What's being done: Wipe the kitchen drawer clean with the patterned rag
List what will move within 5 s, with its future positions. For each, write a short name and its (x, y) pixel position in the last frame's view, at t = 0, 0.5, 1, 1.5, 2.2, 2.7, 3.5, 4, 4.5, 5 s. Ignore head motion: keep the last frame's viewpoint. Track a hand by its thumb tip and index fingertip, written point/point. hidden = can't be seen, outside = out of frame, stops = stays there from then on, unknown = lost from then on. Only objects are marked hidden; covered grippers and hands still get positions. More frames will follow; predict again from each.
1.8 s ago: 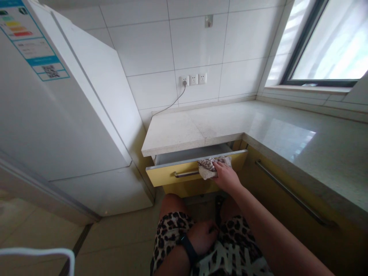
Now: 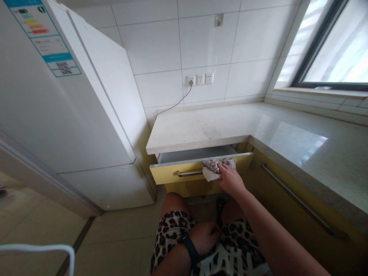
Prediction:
patterned white and brown rag: (217, 168) (217, 168) (217, 168) (218, 167) (184, 153) (187, 158) (188, 164) (164, 168) (172, 167) (240, 159)
yellow drawer with metal handle: (201, 167) (201, 167) (201, 167) (201, 167) (201, 167) (202, 168) (203, 173) (207, 179) stops
right hand: (218, 178)/(216, 165) (218, 178)/(216, 165) (218, 178)/(216, 165) (219, 179)/(216, 165) (188, 155)/(185, 149) (187, 164)/(186, 154) (182, 167)/(189, 161) (158, 178)/(163, 167) (171, 177)/(174, 164) (237, 161)/(241, 155)

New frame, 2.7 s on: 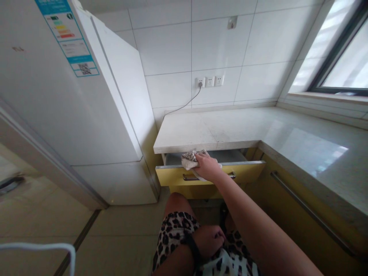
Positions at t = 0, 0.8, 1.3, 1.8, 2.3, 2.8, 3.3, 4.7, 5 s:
patterned white and brown rag: (194, 160) (195, 166) (171, 168) (179, 168) (249, 164) (200, 169) (214, 169) (241, 169) (242, 169)
yellow drawer with metal handle: (209, 171) (211, 176) (214, 183) stops
right hand: (194, 166)/(193, 156) (189, 168)/(195, 163) (165, 177)/(170, 167) (177, 178)/(180, 165) (245, 166)/(250, 160) (193, 175)/(199, 166) (213, 171)/(216, 165) (241, 171)/(243, 164) (240, 171)/(243, 165)

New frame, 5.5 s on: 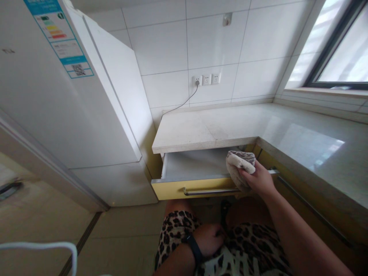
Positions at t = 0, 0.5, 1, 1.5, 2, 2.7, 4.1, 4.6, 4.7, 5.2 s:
patterned white and brown rag: (240, 166) (240, 166) (241, 166) (242, 166) (242, 167) (265, 177) (206, 183) (180, 181) (179, 181) (198, 177)
yellow drawer with metal handle: (213, 182) (213, 182) (213, 182) (213, 182) (213, 182) (213, 182) (213, 182) (213, 182) (213, 182) (213, 173)
right hand: (239, 169)/(242, 162) (239, 169)/(242, 162) (241, 171)/(242, 163) (242, 172)/(244, 163) (242, 173)/(244, 163) (270, 183)/(267, 171) (202, 193)/(198, 182) (169, 191)/(167, 182) (167, 189)/(165, 182) (194, 184)/(193, 173)

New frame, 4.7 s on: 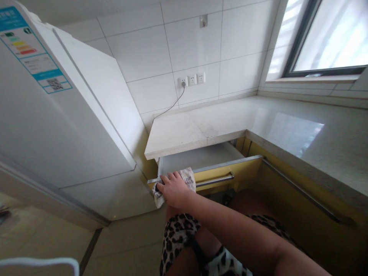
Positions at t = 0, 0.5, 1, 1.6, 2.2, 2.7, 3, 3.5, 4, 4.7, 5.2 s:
patterned white and brown rag: (174, 184) (193, 178) (214, 171) (218, 176) (221, 180) (223, 183) (232, 179) (271, 162) (247, 167) (195, 179) (163, 185)
yellow drawer with metal handle: (206, 173) (206, 172) (208, 171) (209, 176) (211, 180) stops
right hand: (163, 194)/(160, 187) (190, 185)/(187, 174) (214, 177)/(213, 165) (219, 182)/(216, 171) (223, 186)/(219, 176) (227, 189)/(222, 179) (238, 184)/(229, 169) (276, 170)/(278, 159) (249, 177)/(248, 161) (187, 190)/(186, 173) (152, 193)/(156, 177)

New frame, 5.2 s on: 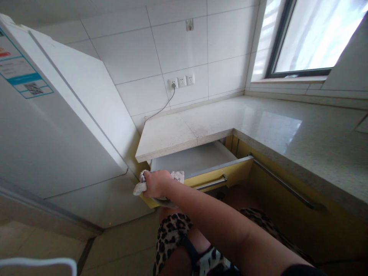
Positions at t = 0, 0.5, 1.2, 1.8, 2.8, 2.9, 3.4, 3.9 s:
patterned white and brown rag: (154, 186) (174, 180) (233, 159) (222, 163) (171, 182) (180, 181) (234, 160) (216, 168)
left hand: (219, 218)/(227, 222) (214, 230)/(218, 231) stops
right hand: (142, 196)/(147, 179) (166, 186)/(167, 171) (228, 161)/(228, 151) (213, 162)/(218, 155) (159, 183)/(166, 172) (170, 179)/(176, 169) (227, 155)/(229, 150) (208, 165)/(214, 159)

